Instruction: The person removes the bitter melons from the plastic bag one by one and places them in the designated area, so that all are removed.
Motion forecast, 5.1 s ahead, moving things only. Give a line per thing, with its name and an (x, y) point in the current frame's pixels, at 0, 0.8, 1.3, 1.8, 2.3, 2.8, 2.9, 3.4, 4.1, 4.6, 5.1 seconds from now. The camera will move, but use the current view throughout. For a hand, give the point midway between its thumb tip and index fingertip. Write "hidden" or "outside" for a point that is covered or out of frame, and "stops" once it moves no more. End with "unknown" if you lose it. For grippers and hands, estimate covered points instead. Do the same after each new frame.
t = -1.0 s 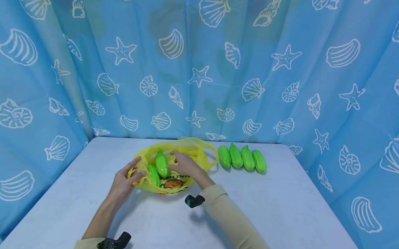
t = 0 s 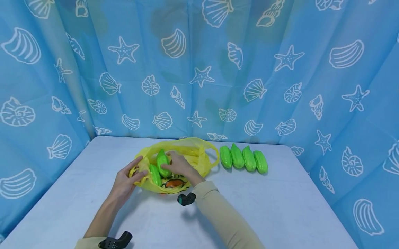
green bitter melon: (163, 164) (164, 163) (165, 165) (168, 166) (172, 167) (176, 167) (177, 167) (183, 167) (197, 167) (206, 169) (218, 174)
right hand: (169, 158) (169, 158) (171, 159) (173, 160) (177, 162) (181, 162) (182, 162) (188, 162) (202, 163) (211, 165) (222, 170)

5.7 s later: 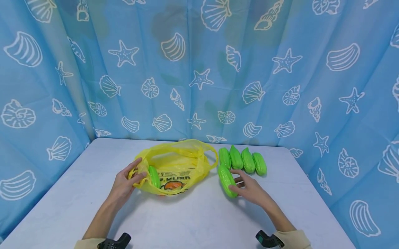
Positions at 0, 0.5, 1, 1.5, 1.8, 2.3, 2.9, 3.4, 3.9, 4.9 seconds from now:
right hand: (231, 176) (233, 178) (235, 179) (235, 179) (234, 179) (233, 179) (233, 178) (233, 176) (231, 168) (212, 159)

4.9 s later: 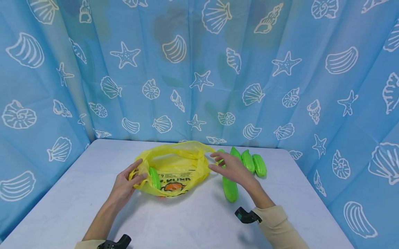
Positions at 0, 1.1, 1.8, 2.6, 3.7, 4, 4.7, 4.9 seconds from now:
right hand: (212, 160) (190, 169) (180, 171) (170, 174) (159, 172) stops

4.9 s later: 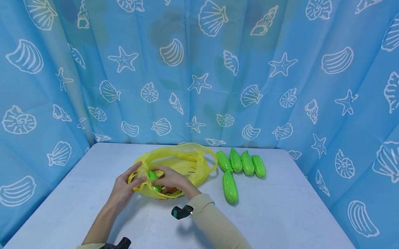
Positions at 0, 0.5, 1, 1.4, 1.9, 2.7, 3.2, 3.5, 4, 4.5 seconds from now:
green bitter melon: (154, 180) (154, 180) (155, 180) (160, 180) (168, 179) (178, 177) (188, 176) (197, 174) (208, 174) (221, 174)
right hand: (156, 174) (156, 174) (159, 174) (165, 172) (171, 170) (181, 169) (192, 168) (201, 167) (212, 167) (225, 167)

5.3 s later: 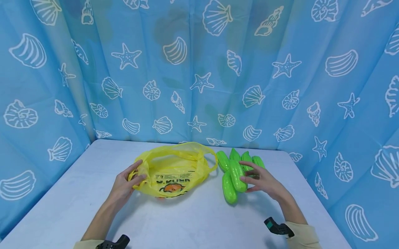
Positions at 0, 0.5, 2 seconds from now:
green bitter melon: (238, 176) (242, 177) (243, 184)
right hand: (242, 168) (245, 170) (246, 176)

